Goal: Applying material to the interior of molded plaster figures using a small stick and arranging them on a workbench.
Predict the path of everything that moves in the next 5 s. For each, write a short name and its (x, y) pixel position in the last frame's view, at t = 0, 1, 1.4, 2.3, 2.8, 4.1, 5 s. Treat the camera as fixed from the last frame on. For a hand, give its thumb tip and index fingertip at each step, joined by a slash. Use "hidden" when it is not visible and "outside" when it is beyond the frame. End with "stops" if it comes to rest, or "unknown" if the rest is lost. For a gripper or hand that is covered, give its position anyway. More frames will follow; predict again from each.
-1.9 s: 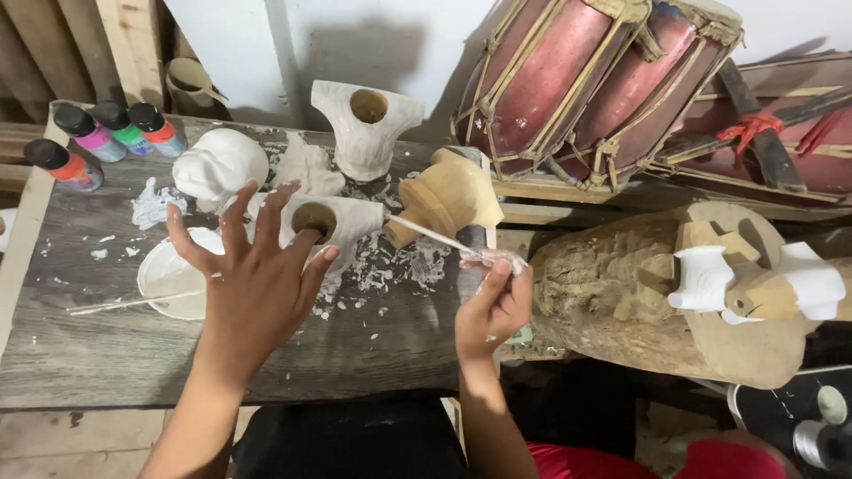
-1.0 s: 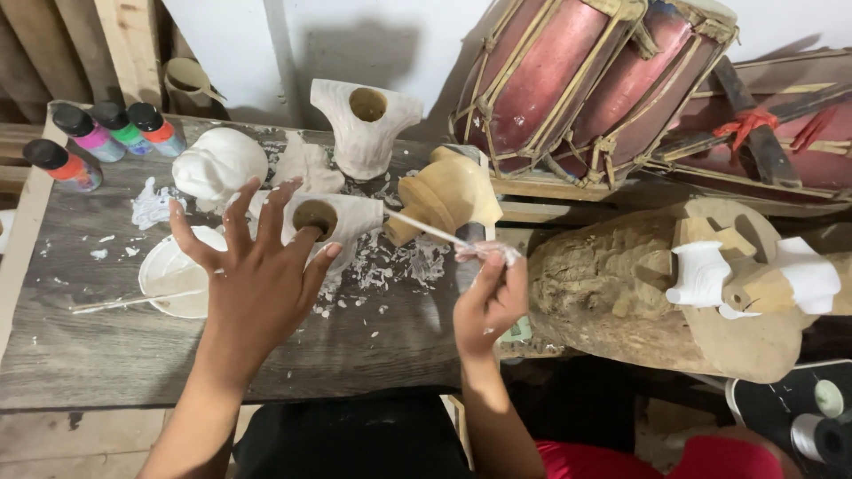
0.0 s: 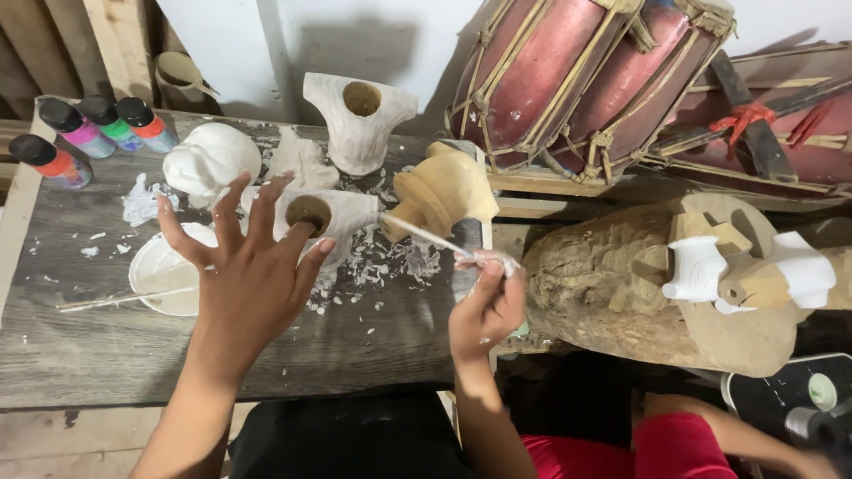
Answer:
thin white paintbrush: (437, 239) (429, 227) (423, 241) (403, 245) (378, 253) (321, 243) (322, 221)
left hand: (331, 239)/(306, 248) (325, 243)/(306, 254) (320, 236)/(303, 252) (300, 257)/(285, 237) (222, 280)/(208, 248) (146, 280)/(136, 258) (193, 259)/(174, 229)
right hand: (493, 267)/(477, 258) (491, 254)/(471, 245) (485, 268)/(471, 258) (457, 281)/(438, 272) (431, 294)/(421, 277) (364, 286)/(365, 284) (355, 240)/(348, 239)

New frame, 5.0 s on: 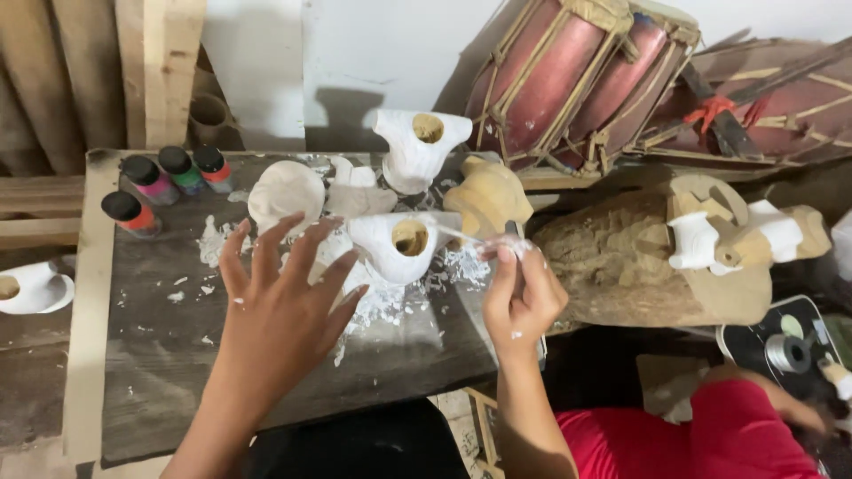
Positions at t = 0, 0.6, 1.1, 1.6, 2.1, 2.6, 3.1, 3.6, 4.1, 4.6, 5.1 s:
thin white paintbrush: (470, 238) (446, 239) (465, 231) (471, 229) (476, 239) (499, 260) (480, 277) (468, 315) (485, 281) (469, 310) (452, 300)
left hand: (361, 283)/(346, 260) (369, 282)/(355, 251) (382, 287)/(365, 258) (397, 303)/(380, 272) (399, 310)/(380, 278) (404, 310)/(387, 251) (378, 328)/(357, 266) (401, 329)/(402, 261) (392, 311)/(415, 246) (387, 304)/(410, 245) (387, 305)/(407, 246)
right hand: (509, 250)/(489, 250) (497, 248)/(480, 256) (504, 238)/(491, 233) (506, 235)/(491, 229) (523, 242)/(506, 237) (550, 275)/(532, 268) (530, 301)/(516, 301) (506, 346)/(496, 338) (526, 299)/(516, 296) (509, 345)/(497, 339) (485, 313)/(474, 314)

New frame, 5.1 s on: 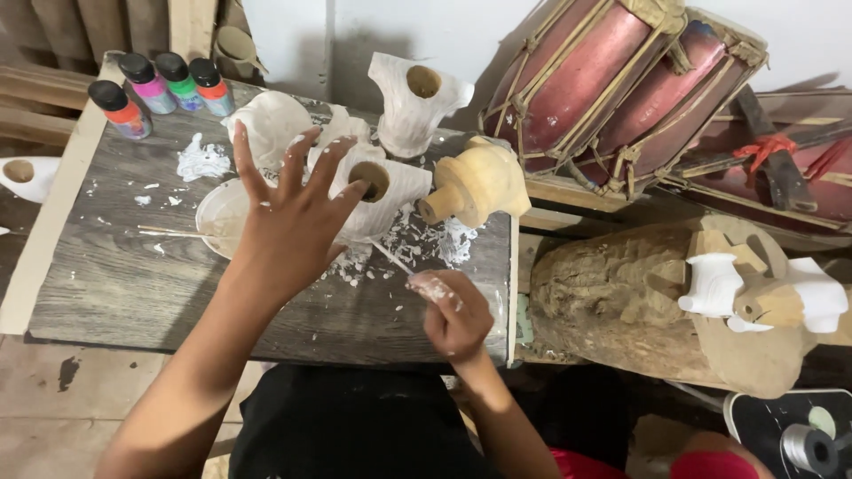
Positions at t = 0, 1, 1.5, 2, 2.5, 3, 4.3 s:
thin white paintbrush: (402, 265) (391, 258) (404, 250) (383, 272) (408, 241) (380, 270) (371, 269)
left hand: (331, 253)/(360, 189) (307, 219)/(360, 190) (302, 217)/(356, 199) (317, 205)/(356, 191) (326, 206)/(360, 199) (325, 199)/(350, 199) (323, 198)/(355, 196)
right hand: (435, 288)/(422, 285) (435, 285)/(421, 281) (452, 291)/(436, 286) (411, 298)/(401, 291) (455, 288)/(450, 273) (413, 294)/(397, 286) (396, 316)/(397, 300)

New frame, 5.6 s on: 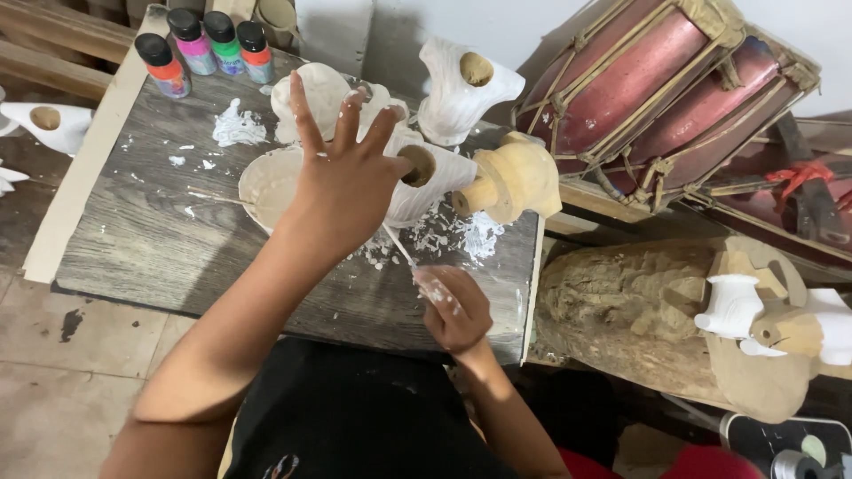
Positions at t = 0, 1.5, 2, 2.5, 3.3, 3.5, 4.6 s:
thin white paintbrush: (406, 255) (426, 253) (463, 239) (445, 253) (487, 209) (478, 212) (445, 251)
left hand: (368, 180)/(396, 182) (373, 168)/(399, 171) (358, 177)/(400, 178) (361, 181)/(400, 181) (362, 191)/(406, 178) (358, 194)/(407, 180) (332, 166)/(388, 128)
right hand: (426, 292)/(425, 278) (461, 287)/(445, 282) (500, 262)/(479, 261) (480, 278)/(465, 272) (522, 223)/(506, 234) (502, 227)/(489, 224) (511, 267)/(497, 260)

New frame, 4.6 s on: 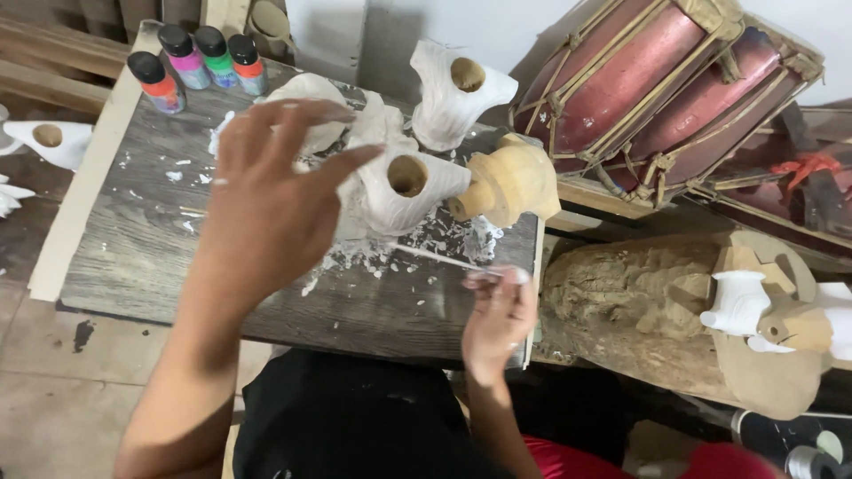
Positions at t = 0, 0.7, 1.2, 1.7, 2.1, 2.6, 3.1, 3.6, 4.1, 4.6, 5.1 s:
thin white paintbrush: (443, 259) (475, 283) (402, 293) (261, 217) (289, 212) (416, 260) (433, 258) (438, 259) (424, 261) (423, 245) (433, 255)
left hand: (324, 184)/(379, 145) (71, 175)/outside (137, 208)/(135, 216) (149, 236)/(154, 227) (131, 230)/(133, 211) (128, 221)/(140, 202) (132, 222)/(145, 205) (129, 229)/(141, 211) (91, 185)/(114, 167) (107, 179)/(134, 166) (134, 169)/(154, 151)
right hand: (510, 274)/(496, 267) (492, 329)/(492, 316) (446, 337)/(440, 325) (253, 219)/(262, 217) (340, 227)/(332, 218) (471, 296)/(457, 287) (476, 298)/(467, 289) (482, 299)/(472, 291) (468, 294)/(452, 294) (474, 280)/(457, 275) (491, 286)/(469, 282)

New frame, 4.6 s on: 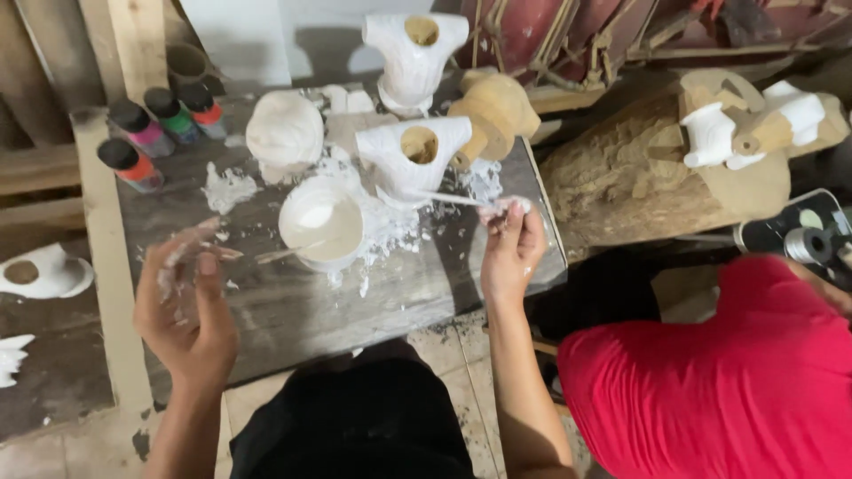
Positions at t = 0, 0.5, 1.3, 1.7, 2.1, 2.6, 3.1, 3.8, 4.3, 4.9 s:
thin white paintbrush: (461, 200) (470, 206) (490, 181) (495, 173) (501, 163) (501, 152) (503, 160) (477, 174) (471, 186) (491, 165)
left hand: (202, 257)/(212, 238) (228, 236)/(232, 214) (329, 201)/(344, 188) (404, 210)/(425, 189) (386, 211)/(447, 153) (392, 182)/(437, 140) (383, 182)/(427, 158) (385, 171)/(429, 163) (386, 167)/(423, 178) (362, 167)/(387, 100)
right hand: (519, 207)/(501, 211) (532, 207)/(511, 213) (548, 176)/(529, 182) (555, 168)/(535, 171) (563, 156)/(541, 168) (563, 142)/(542, 153) (567, 144)/(548, 151) (533, 154)/(514, 160) (523, 173)/(505, 176) (558, 156)/(533, 162)

